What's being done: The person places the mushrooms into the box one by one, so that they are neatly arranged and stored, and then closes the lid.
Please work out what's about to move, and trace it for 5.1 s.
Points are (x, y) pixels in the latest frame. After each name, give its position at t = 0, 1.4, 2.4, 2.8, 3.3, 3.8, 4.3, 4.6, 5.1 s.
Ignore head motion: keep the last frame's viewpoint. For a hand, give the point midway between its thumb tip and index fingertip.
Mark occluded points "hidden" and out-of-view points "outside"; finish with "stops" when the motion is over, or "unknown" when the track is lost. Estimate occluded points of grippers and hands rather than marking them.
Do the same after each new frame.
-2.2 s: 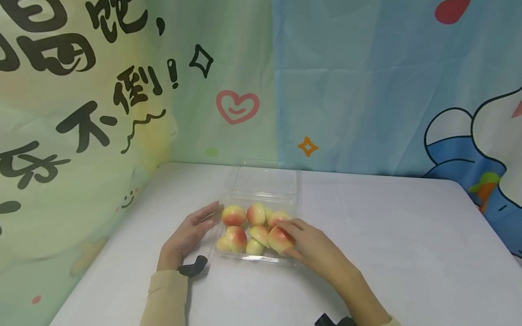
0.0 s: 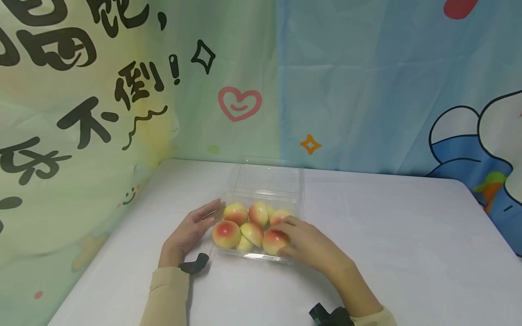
right hand: (280, 240) (278, 211) (265, 214) (267, 209) (268, 206) (269, 207) (233, 228) (230, 233) (236, 233)

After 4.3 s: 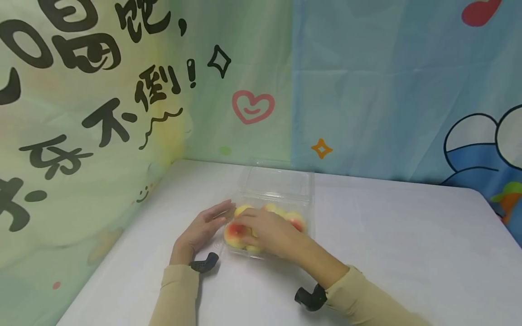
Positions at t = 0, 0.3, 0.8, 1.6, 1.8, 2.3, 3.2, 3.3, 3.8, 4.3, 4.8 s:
right hand: (244, 229) (241, 233) (246, 234) (264, 219) (288, 199) (319, 183) (320, 189) unknown

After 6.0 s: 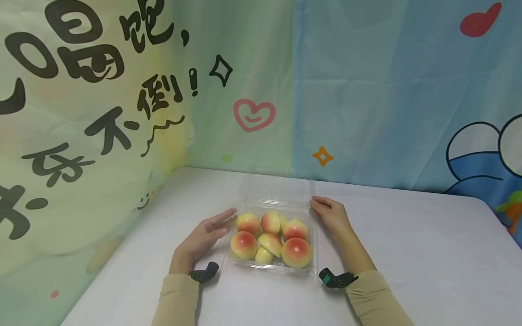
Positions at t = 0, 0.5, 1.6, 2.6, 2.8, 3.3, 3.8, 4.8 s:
right hand: (317, 198) (318, 197) (319, 199) (320, 209) (320, 213) stops

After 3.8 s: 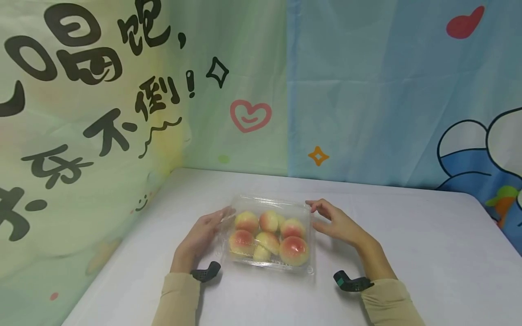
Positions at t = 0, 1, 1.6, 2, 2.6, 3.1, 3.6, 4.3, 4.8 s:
left hand: (237, 210) (237, 220) (235, 229) stops

